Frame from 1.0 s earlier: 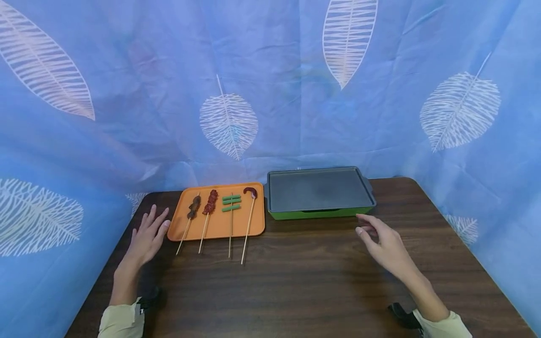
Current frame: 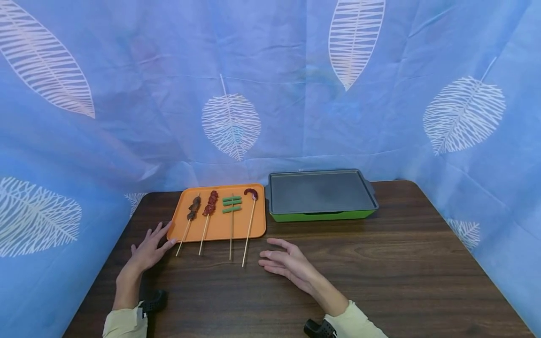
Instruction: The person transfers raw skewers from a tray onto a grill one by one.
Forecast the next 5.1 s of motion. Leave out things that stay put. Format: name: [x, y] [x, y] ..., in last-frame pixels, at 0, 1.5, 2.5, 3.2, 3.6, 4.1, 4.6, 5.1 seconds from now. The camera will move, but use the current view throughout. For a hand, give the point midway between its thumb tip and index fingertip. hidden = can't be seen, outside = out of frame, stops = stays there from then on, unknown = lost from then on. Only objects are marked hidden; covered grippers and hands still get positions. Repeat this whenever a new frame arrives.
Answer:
octopus tentacle skewer: [251, 221] [250, 223] [284, 212] [294, 210] stops
right hand: [274, 246] [253, 250] [291, 247] [303, 238] [309, 229] [268, 232] [246, 240] [237, 241]

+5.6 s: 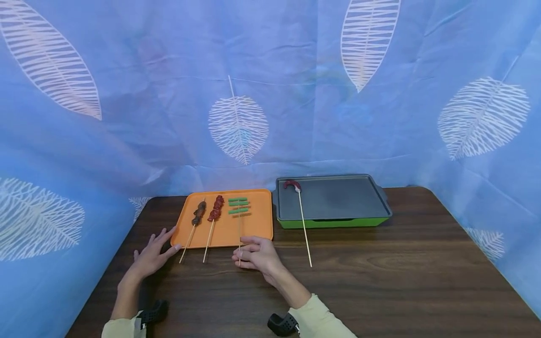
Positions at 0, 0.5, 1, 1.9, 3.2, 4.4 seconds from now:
green bean skewer: [240, 217] [245, 207] [269, 201] [313, 195] [319, 202] [319, 202]
right hand: [245, 245] [252, 242] [278, 239] [322, 230] [330, 221] [228, 246]

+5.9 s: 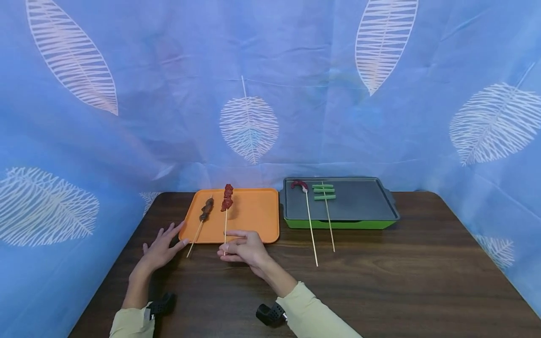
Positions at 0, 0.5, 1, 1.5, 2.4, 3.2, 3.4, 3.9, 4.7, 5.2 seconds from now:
red meat skewer: [227, 207] [246, 195] [277, 191] [308, 192] [346, 194] [352, 200] stops
right hand: [229, 238] [250, 234] [282, 231] [316, 234] [356, 232] [367, 233] [373, 227] [347, 222] [265, 240] [234, 241]

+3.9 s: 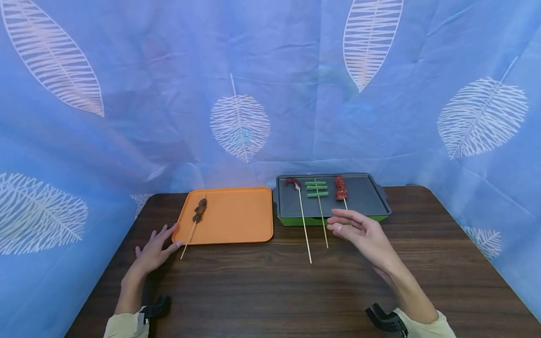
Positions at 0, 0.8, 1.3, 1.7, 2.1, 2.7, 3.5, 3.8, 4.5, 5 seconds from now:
brown meat skewer: [197, 218] [197, 218] [197, 218] [197, 218] [197, 218] [199, 217] [203, 215] [210, 213] [240, 207] [270, 203]
right hand: [339, 218] [258, 238] [227, 240] [210, 243] [201, 240] [197, 238] [206, 244] [215, 243] [249, 243] [281, 241]

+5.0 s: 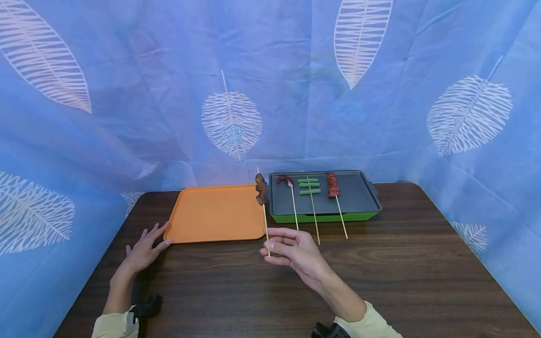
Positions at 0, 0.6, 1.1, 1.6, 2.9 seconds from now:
brown meat skewer: [263, 200] [296, 197] [320, 187] [346, 183] [351, 195]
right hand: [273, 238] [308, 236] [332, 224] [358, 216] [366, 223]

